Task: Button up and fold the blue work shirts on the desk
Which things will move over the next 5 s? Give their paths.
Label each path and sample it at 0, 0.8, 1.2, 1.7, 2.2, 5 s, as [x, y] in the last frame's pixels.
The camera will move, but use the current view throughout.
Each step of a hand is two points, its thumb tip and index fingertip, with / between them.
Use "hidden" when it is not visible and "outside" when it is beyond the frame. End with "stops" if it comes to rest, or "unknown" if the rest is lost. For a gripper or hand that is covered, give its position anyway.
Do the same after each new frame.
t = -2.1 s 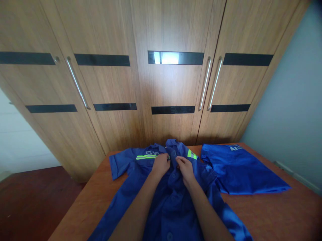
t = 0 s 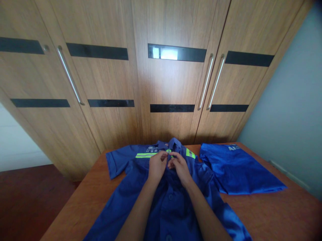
blue work shirt with reflective stripe: [170, 194] [170, 196] [170, 196] [169, 195] [167, 188] [161, 193]
left hand: [166, 157]/[169, 156] [169, 156]/[168, 156] [167, 160]/[168, 159] [167, 168]/[168, 168] [159, 158]/[160, 155] [120, 173]/[117, 172]
right hand: [171, 157]/[170, 156] [170, 158]/[171, 159] [171, 158]/[170, 161] [174, 142]/[175, 141] [175, 142]/[174, 139] [200, 142]/[198, 141]

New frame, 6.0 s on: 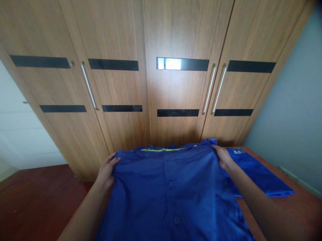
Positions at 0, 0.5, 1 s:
left hand: [122, 159]/[119, 152] [121, 152]/[116, 144] [121, 161]/[120, 161]

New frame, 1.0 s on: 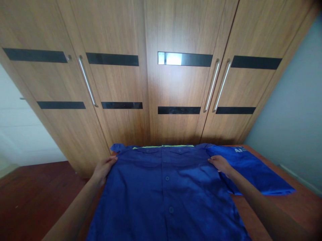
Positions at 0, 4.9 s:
blue work shirt with reflective stripe: [166, 187] [160, 196]
left hand: [121, 159]/[120, 159] [90, 217]/[88, 214]

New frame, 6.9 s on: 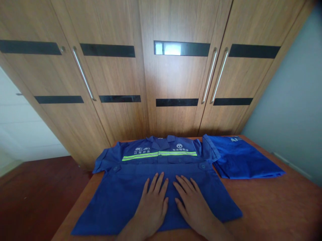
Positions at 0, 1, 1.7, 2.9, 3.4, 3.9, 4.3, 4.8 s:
left hand: [166, 199]/[171, 181] [160, 204]/[166, 185] [158, 205]/[164, 186] [105, 157]/[104, 162] [98, 156]/[102, 157] [106, 150]/[110, 151] [139, 179]/[138, 167] [136, 179]/[134, 166]
right hand: [179, 201]/[172, 185] [206, 144]/[206, 147] [191, 183]/[185, 169] [186, 172]/[183, 164] unknown

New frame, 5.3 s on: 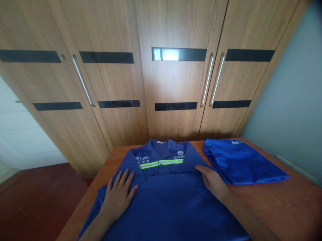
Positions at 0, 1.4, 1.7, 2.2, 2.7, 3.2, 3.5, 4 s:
blue work shirt with reflective stripe: [159, 191] [160, 191] [160, 188] [160, 188] [161, 187] [161, 183] stops
right hand: [204, 174]/[194, 167] [188, 163]/[188, 153] [185, 157]/[186, 150] [187, 156]/[187, 149] [185, 144]/[185, 143] [169, 138]/[172, 142] [166, 139]/[167, 137] [171, 138]/[173, 136]

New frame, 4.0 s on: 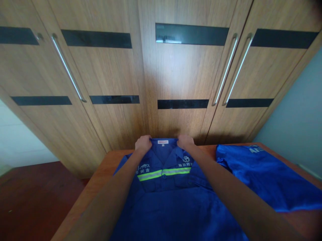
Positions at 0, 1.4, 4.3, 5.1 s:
blue work shirt with reflective stripe: [164, 197] [164, 200] outside outside
left hand: [152, 142]/[150, 139] [141, 146]/[143, 147] unknown
right hand: [176, 141]/[178, 139] [186, 142]/[184, 141] outside outside/[202, 217]

